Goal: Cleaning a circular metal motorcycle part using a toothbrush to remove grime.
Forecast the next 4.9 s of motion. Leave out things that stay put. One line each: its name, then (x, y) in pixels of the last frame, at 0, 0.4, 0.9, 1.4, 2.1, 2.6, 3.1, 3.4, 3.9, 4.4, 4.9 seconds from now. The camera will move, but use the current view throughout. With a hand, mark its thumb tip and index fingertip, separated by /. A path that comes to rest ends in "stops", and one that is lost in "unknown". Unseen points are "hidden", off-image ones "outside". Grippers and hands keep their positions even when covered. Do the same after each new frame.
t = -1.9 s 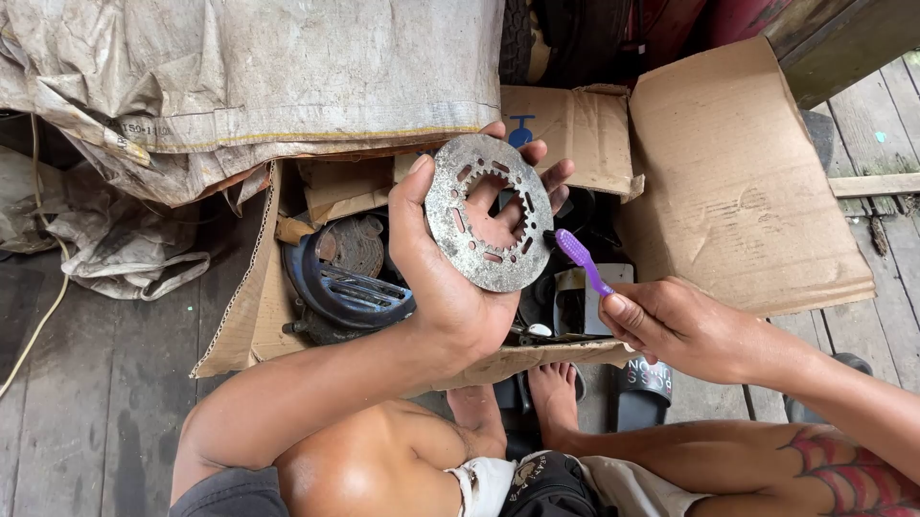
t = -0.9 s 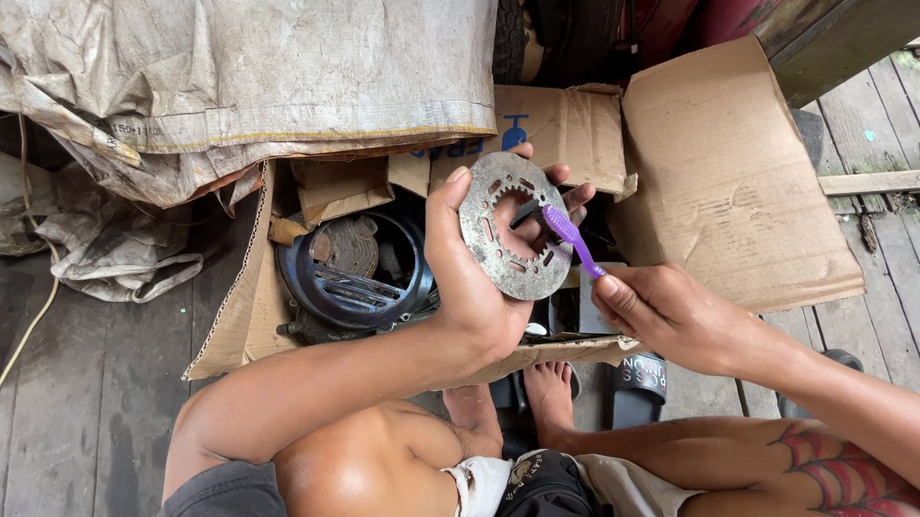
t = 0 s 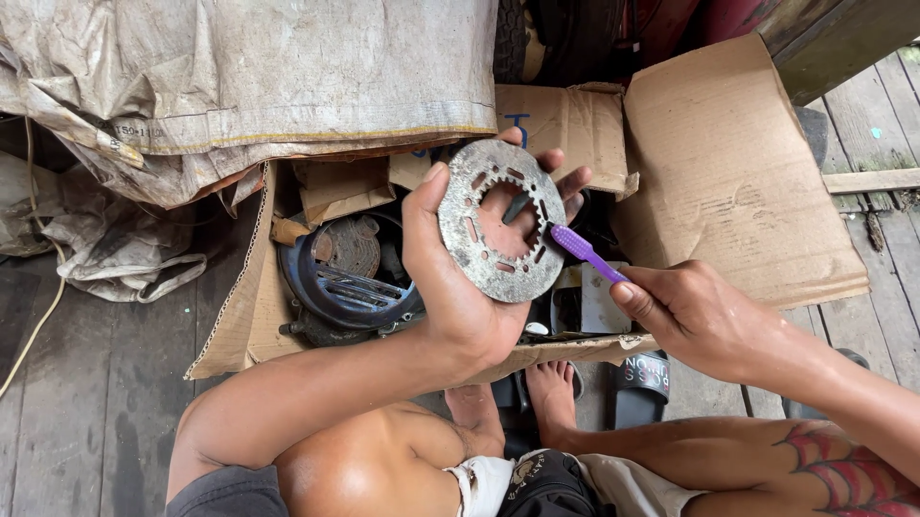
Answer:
round slotted metal clutch plate: (502, 220) (512, 227) (501, 220) (491, 216) (524, 228) (518, 225) (502, 220) stops
purple toothbrush: (612, 274) (610, 272) (625, 271) (624, 267) (631, 252) (631, 248) (598, 300) (605, 291) (610, 276) (616, 274) (603, 276)
left hand: (438, 176)/(512, 133) (449, 175)/(521, 145) (433, 174)/(510, 134) (418, 166)/(506, 129) (463, 174)/(547, 144) (453, 172)/(549, 136) (442, 168)/(527, 132) (444, 172)/(522, 140) (448, 174)/(530, 132) (448, 173)/(533, 136) (440, 177)/(521, 131)
right hand: (614, 288)/(646, 328) (620, 290)/(633, 317) (640, 292)/(666, 318) (635, 288)/(666, 312) (646, 270)/(665, 315) (634, 260)/(651, 297) (607, 312)/(622, 338) (607, 312)/(623, 339) (613, 287)/(627, 305) (621, 289)/(649, 316) (608, 294)/(629, 327)

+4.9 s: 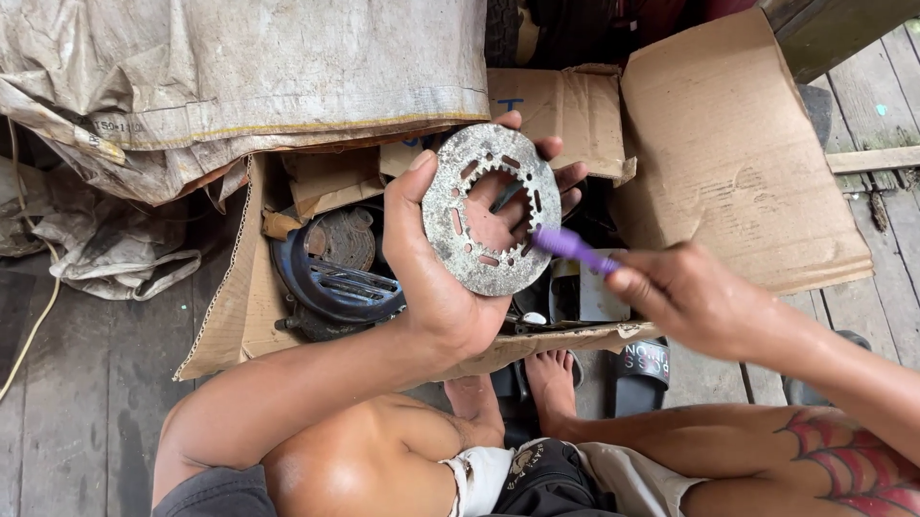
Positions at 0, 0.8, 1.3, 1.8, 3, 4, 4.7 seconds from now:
round slotted metal clutch plate: (492, 210) (496, 213) (502, 214) (505, 218) (530, 226) stops
purple toothbrush: (604, 264) (631, 248) (600, 291) (625, 250) (610, 292) (611, 289) (616, 283)
left hand: (429, 165)/(514, 114) (435, 162)/(526, 124) (439, 162)/(537, 125) (441, 170)/(539, 128) (495, 173)/(576, 144) stops
right hand: (608, 283)/(630, 316) (638, 261)/(653, 297) (608, 304)/(632, 338) (631, 265)/(653, 309) (630, 302)/(658, 346) (639, 300)/(663, 343) (645, 295)/(669, 338)

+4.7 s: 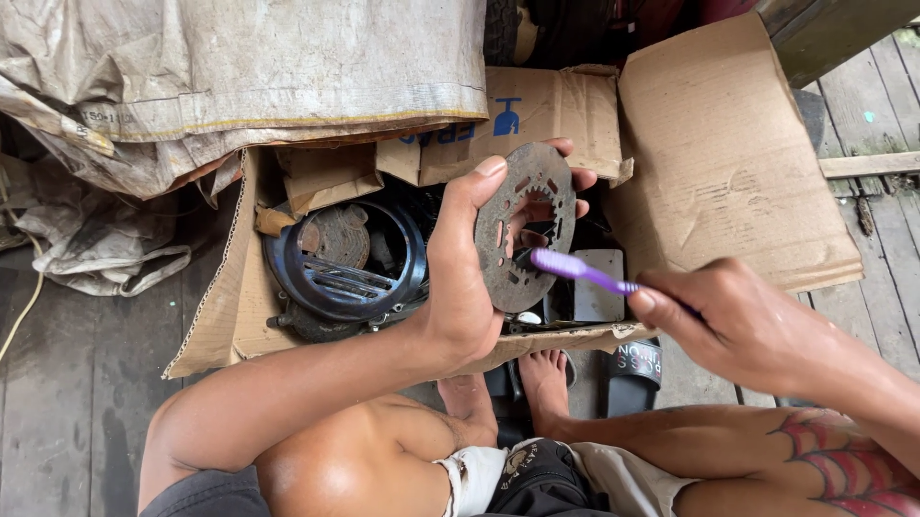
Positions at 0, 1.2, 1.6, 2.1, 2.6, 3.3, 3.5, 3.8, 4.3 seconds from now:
round slotted metal clutch plate: (526, 227) (506, 214) (506, 211) (500, 210) (502, 212) (492, 206) (491, 205) (490, 204) (500, 210)
purple toothbrush: (611, 284) (625, 268) (614, 280) (623, 255) (614, 273) stops
left hand: (489, 169)/(571, 148) (448, 158)/(537, 129) (443, 158)/(532, 127) (438, 157)/(530, 120) (445, 159)/(529, 119) (440, 165)/(511, 112) (439, 162)/(511, 112) (437, 163)/(509, 112) (456, 167)/(523, 119)
right hand: (641, 296)/(664, 339) (654, 283)/(672, 318) (643, 293)/(664, 327) (648, 270)/(669, 305) (640, 284)/(654, 318) (633, 284)/(652, 328) stops

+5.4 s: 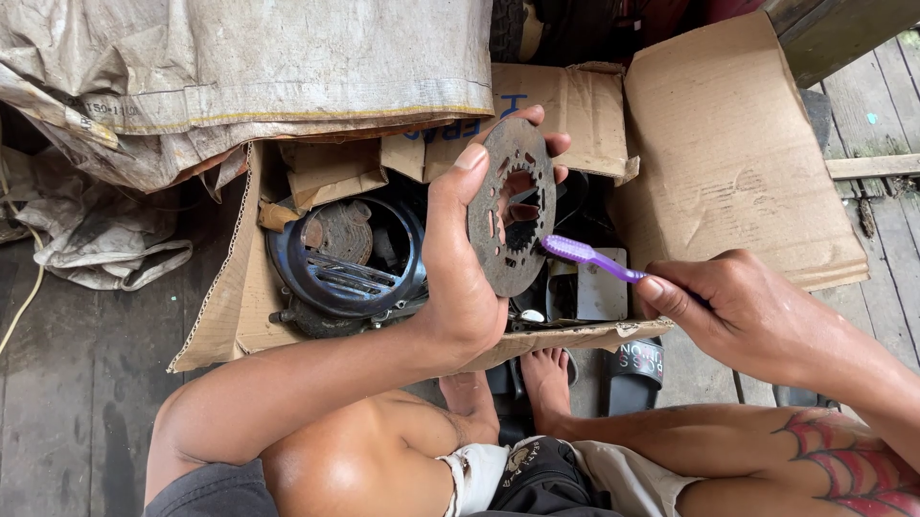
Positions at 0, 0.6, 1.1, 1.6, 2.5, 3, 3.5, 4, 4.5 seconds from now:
purple toothbrush: (622, 273) (619, 282) (627, 274) (629, 276) (628, 289) (622, 289) (622, 297) (629, 280) (637, 264)
left hand: (472, 162)/(538, 117) (477, 161)/(542, 119) (484, 166)/(554, 118) (484, 163)/(554, 118) (483, 161)/(552, 117) (492, 163)/(560, 120) (489, 161)/(558, 122) (481, 159)/(549, 113) (483, 159)/(558, 116)
right hand: (646, 285)/(661, 325) (647, 293)/(668, 336) (655, 287)/(665, 325) (656, 291)/(662, 321) (654, 301)/(660, 339) (645, 300)/(664, 338) (647, 308)/(674, 346) (658, 292)/(666, 325) (660, 278)/(669, 317)

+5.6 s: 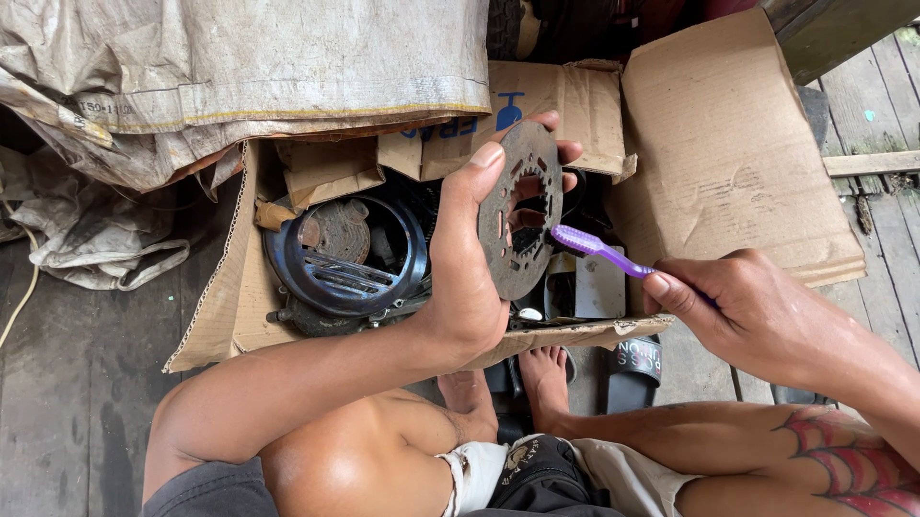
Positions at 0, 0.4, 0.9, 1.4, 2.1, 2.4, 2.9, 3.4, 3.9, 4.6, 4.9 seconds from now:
round slotted metal clutch plate: (520, 210) (529, 215) (530, 214) (547, 219) (552, 223) (545, 220) (531, 213) (549, 222) (541, 221) (531, 214) (547, 222)
left hand: (484, 158)/(556, 121) (503, 165)/(569, 131) (499, 162)/(576, 120) (534, 186)/(593, 132) (540, 193)/(599, 129) (525, 184)/(592, 130) (502, 161)/(576, 125) (530, 187)/(596, 137) (515, 173)/(587, 131) (503, 162)/(578, 124) (525, 177)/(591, 136)
right hand: (663, 283)/(663, 314) (652, 282)/(657, 319) (654, 289)/(662, 368) (666, 280)/(674, 326) (658, 284)/(687, 318) (659, 285)/(685, 321) (667, 287)/(687, 321) (663, 287)/(681, 317) (661, 285)/(685, 321) (662, 289)/(688, 324) (664, 284)/(683, 319)

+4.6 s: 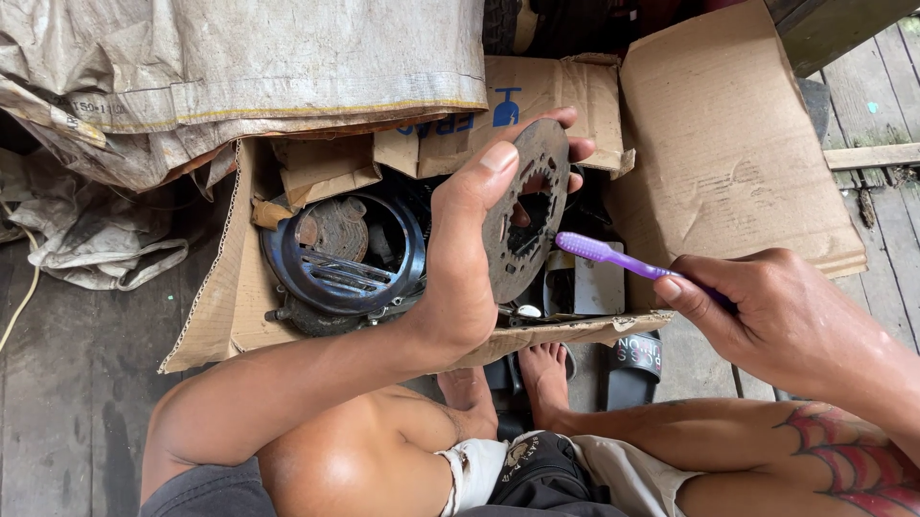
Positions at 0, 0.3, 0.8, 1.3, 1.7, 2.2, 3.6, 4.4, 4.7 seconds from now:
round slotted metal clutch plate: (526, 211) (543, 219) (544, 216) (545, 220) (537, 216) (519, 209) (524, 221) (549, 233) (544, 230)
purple toothbrush: (644, 270) (647, 261) (634, 263) (626, 264) (629, 265) (644, 268) (681, 243) (672, 240) (668, 249)
left hand: (496, 158)/(574, 119) (519, 174)/(587, 130) (512, 163)/(595, 126) (518, 169)/(595, 133) (506, 159)/(583, 129) (484, 152)/(567, 114) (484, 152)/(586, 132) (528, 171)/(612, 157) (529, 167)/(605, 158)
right hand: (662, 285)/(688, 320) (664, 280)/(683, 315) (651, 282)/(667, 316) (644, 283)/(663, 315) (649, 282)/(663, 315) (665, 283)/(682, 319) (701, 261)/(689, 298) (699, 259)/(691, 288) (697, 268)/(709, 307)

